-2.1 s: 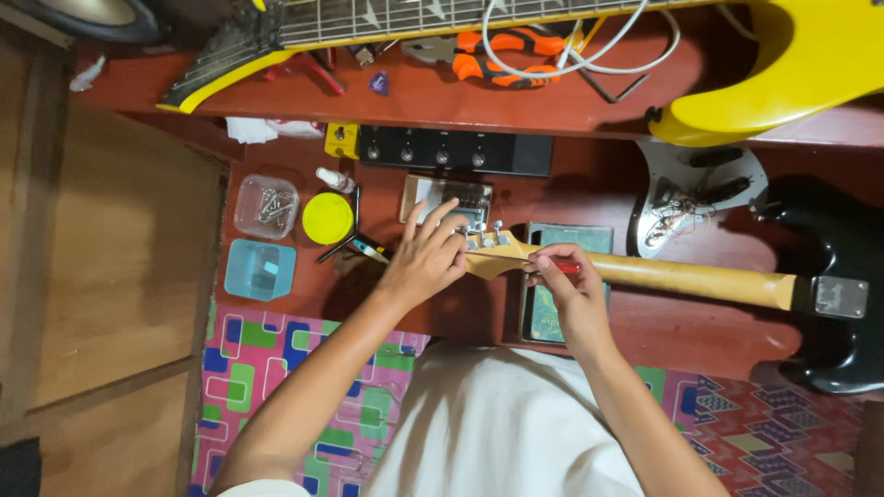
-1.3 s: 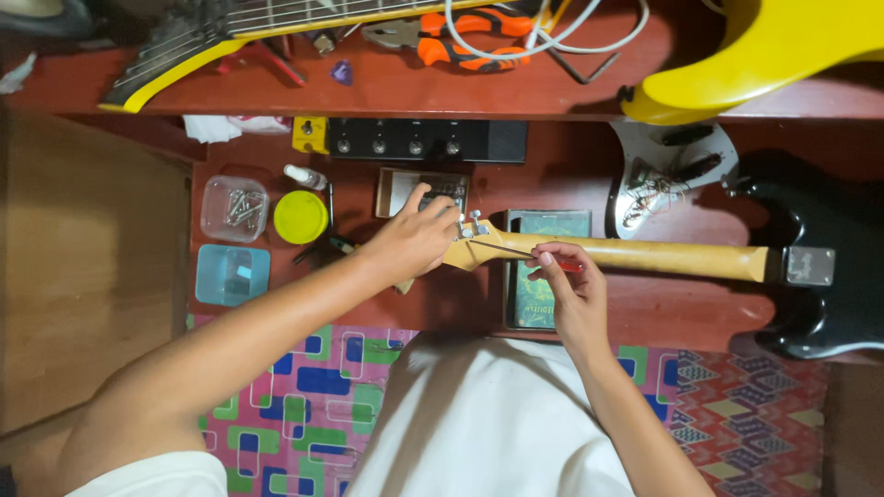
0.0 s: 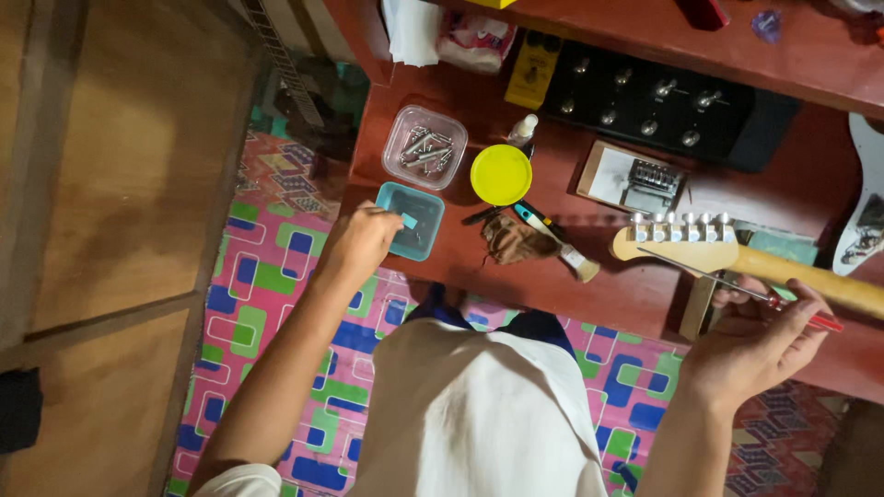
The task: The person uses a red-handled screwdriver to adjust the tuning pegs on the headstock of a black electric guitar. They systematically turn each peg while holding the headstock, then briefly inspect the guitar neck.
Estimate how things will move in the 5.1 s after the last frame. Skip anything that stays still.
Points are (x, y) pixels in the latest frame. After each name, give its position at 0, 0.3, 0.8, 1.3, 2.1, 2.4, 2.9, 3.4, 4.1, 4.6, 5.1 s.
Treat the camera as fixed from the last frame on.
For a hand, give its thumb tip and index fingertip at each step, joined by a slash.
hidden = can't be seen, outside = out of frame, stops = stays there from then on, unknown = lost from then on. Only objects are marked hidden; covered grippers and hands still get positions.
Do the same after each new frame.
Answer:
red-handled screwdriver: (753, 294) (732, 300) (744, 284) (772, 264) (774, 256) (778, 262) (778, 264) (780, 264) (781, 261) (767, 255) (769, 225)
left hand: (398, 228)/(401, 226) (436, 223)/(434, 212) (608, 275)/(613, 269) (643, 237)/(640, 231) (645, 236)/(645, 231) (649, 236)/(649, 233) (649, 233)/(649, 222) (648, 240)/(640, 222) (656, 239)/(653, 210) (794, 264)/(829, 248) (819, 228)/(846, 212)
right hand: (808, 304)/(789, 293) (799, 318)/(772, 296) (784, 293)/(764, 284) (803, 264)/(778, 258) (800, 259)/(781, 255) (801, 263)/(781, 259) (788, 264)/(779, 261) (790, 262)/(781, 261) (800, 260)/(779, 257) (742, 263)/(790, 238) (757, 237)/(799, 231)

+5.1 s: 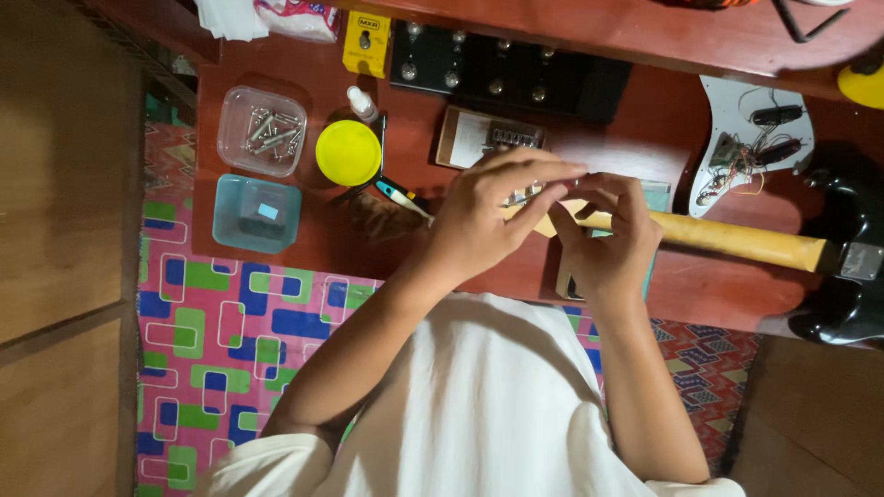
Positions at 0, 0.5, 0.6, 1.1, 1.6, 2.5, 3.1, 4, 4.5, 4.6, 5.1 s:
red-handled screwdriver: (546, 188) (575, 156) (580, 163) (555, 164) (573, 170) (555, 170) (532, 169) (552, 193) (517, 183) (512, 178) (493, 169)
left hand: (566, 190)/(585, 171) (582, 159)/(609, 134) (590, 162)/(615, 138) (562, 164)/(586, 135) (590, 171)/(606, 147) (571, 172)/(589, 150) (552, 169)/(554, 144) (574, 188)/(571, 160) (531, 178)/(532, 153) (523, 177)/(524, 152) (505, 172)/(507, 145)
right hand: (558, 197)/(585, 188) (645, 171)/(645, 164) (673, 169)/(666, 170) (699, 170)/(696, 153) (721, 160)/(702, 158) (723, 161)/(697, 153) (646, 174)/(629, 187) (641, 178)/(654, 176) (585, 188)/(596, 185) (585, 185)/(594, 185) (544, 234)/(550, 227)

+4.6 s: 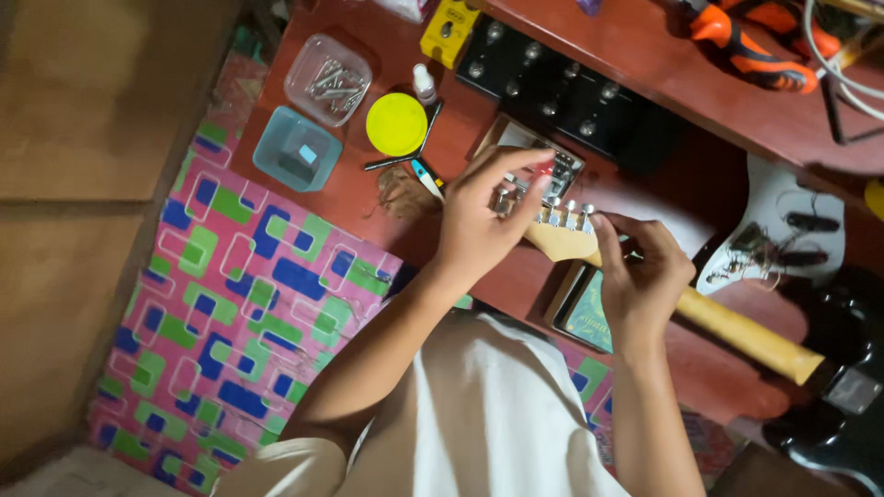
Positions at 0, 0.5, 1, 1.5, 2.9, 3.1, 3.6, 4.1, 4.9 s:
red-handled screwdriver: (535, 178) (521, 167) (528, 171) (593, 223) (555, 239) (560, 221) (563, 219) (558, 234) (562, 215)
left hand: (546, 181)/(553, 157) (531, 173)/(540, 148) (538, 179)/(550, 153) (530, 199)/(550, 180) (563, 187)/(594, 176) (588, 228)/(602, 219) (578, 232)/(591, 212) (584, 249)/(588, 237) (570, 224)/(585, 211)
right hand: (603, 216)/(612, 220) (550, 248)/(558, 244) (551, 231)/(562, 205) (577, 222)/(560, 222) (537, 234)/(544, 243) (544, 244)/(552, 247) (550, 237)/(562, 251) (556, 244)/(576, 225) (564, 224)/(582, 208)

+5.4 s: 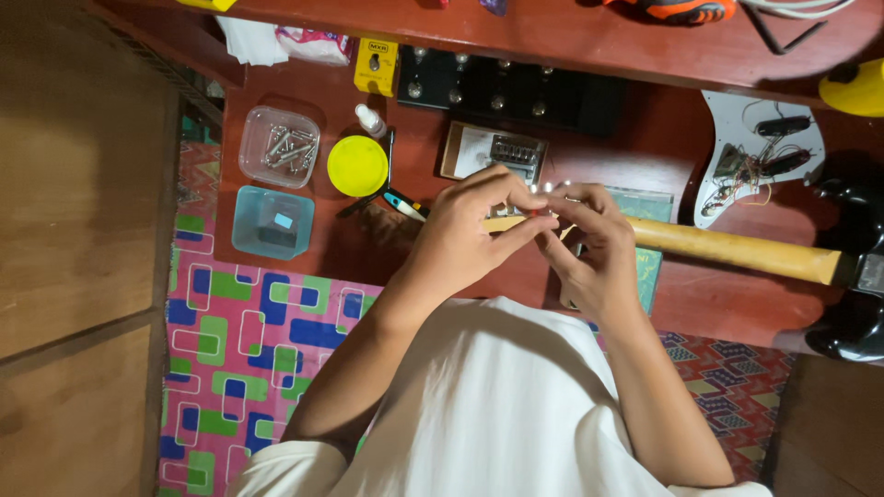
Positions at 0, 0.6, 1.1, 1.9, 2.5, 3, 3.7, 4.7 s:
red-handled screwdriver: (532, 213) (536, 199) (530, 197) (543, 208) (552, 201) (549, 205) (519, 199) (562, 201)
left hand: (547, 222)/(546, 209) (552, 212)/(558, 189) (540, 208)/(548, 190) (553, 214)/(555, 196) (574, 214)/(572, 183) (569, 215)/(571, 201) (530, 215)/(536, 189) (556, 169)/(561, 159)
right hand: (537, 226)/(542, 204) (543, 205)/(554, 186) (533, 216)/(563, 174) (536, 222)/(550, 196) (548, 212)/(556, 184) (542, 215)/(549, 191) (527, 217)/(542, 196) (589, 192)/(592, 184)

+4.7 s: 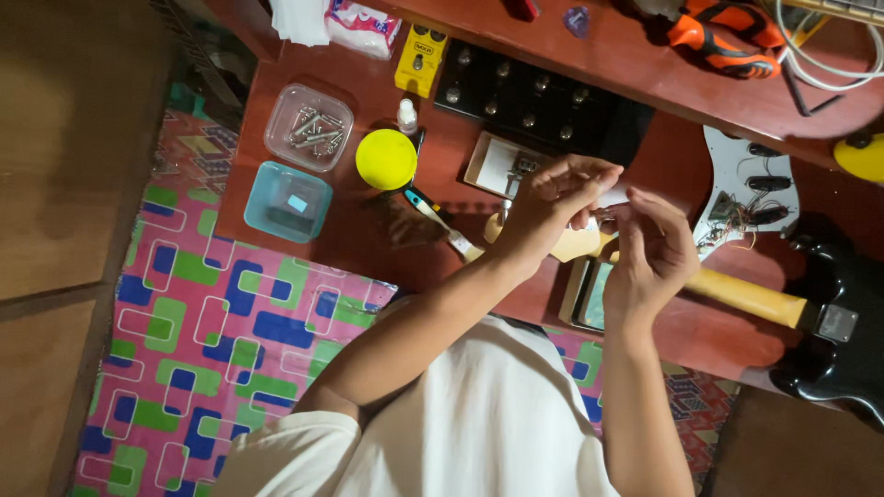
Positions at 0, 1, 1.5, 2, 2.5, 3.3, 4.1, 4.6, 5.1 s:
red-handled screwdriver: (605, 211) (612, 211) (615, 211) (622, 208) (623, 209) (614, 210) (633, 211) (628, 213) (627, 216)
left hand: (609, 180)/(612, 172) (616, 177)/(616, 174) (610, 175)/(611, 171) (608, 170)/(609, 169) (611, 171)/(613, 165) (584, 175)/(586, 166) (647, 180)/(644, 179) (646, 187)/(647, 180) (651, 191)/(652, 186)
right hand: (629, 207)/(633, 200) (650, 203)/(655, 195) (661, 200)/(664, 190) (677, 192)/(676, 178) (674, 194)/(672, 181) (638, 197)/(640, 187) (673, 198)/(666, 188) stops

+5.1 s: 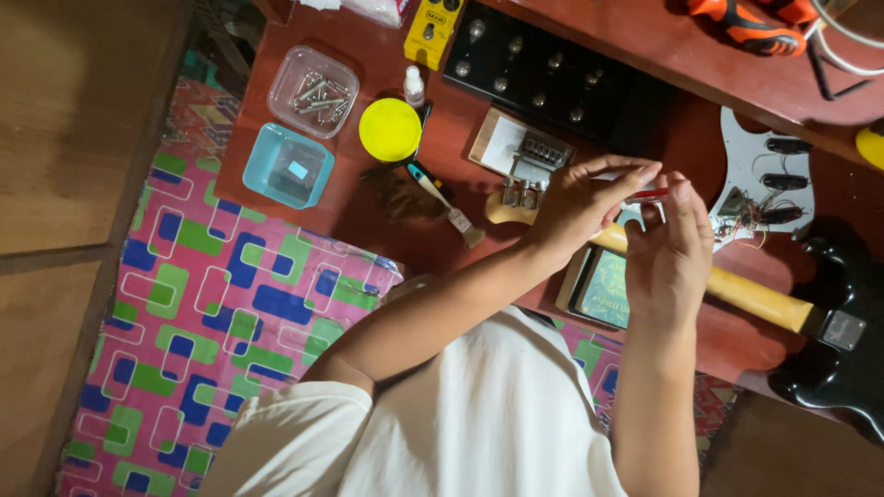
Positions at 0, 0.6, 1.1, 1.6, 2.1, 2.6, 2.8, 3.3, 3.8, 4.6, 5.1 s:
red-handled screwdriver: (630, 197) (636, 198) (605, 193) (600, 192) (639, 211) (645, 213) (632, 211) (633, 207) (627, 210) (607, 194) (579, 193)
left hand: (655, 169)/(658, 166) (652, 160)/(652, 162) (581, 147)/(597, 145) (578, 147)/(598, 142) (668, 210)/(678, 200) (664, 208)/(673, 204) (643, 198)/(645, 192) (647, 195)/(655, 183) (638, 188)/(642, 184) (550, 184)/(565, 169) (523, 174)/(536, 165)
right hand: (680, 186)/(671, 176) (694, 191)/(684, 176) (612, 178)/(615, 164) (613, 180)/(618, 168) (708, 216)/(692, 202) (692, 218)/(683, 203) (684, 217)/(676, 203) (674, 208)/(667, 193) (678, 211)/(673, 198) (609, 197)/(636, 172) (586, 192)/(598, 168)

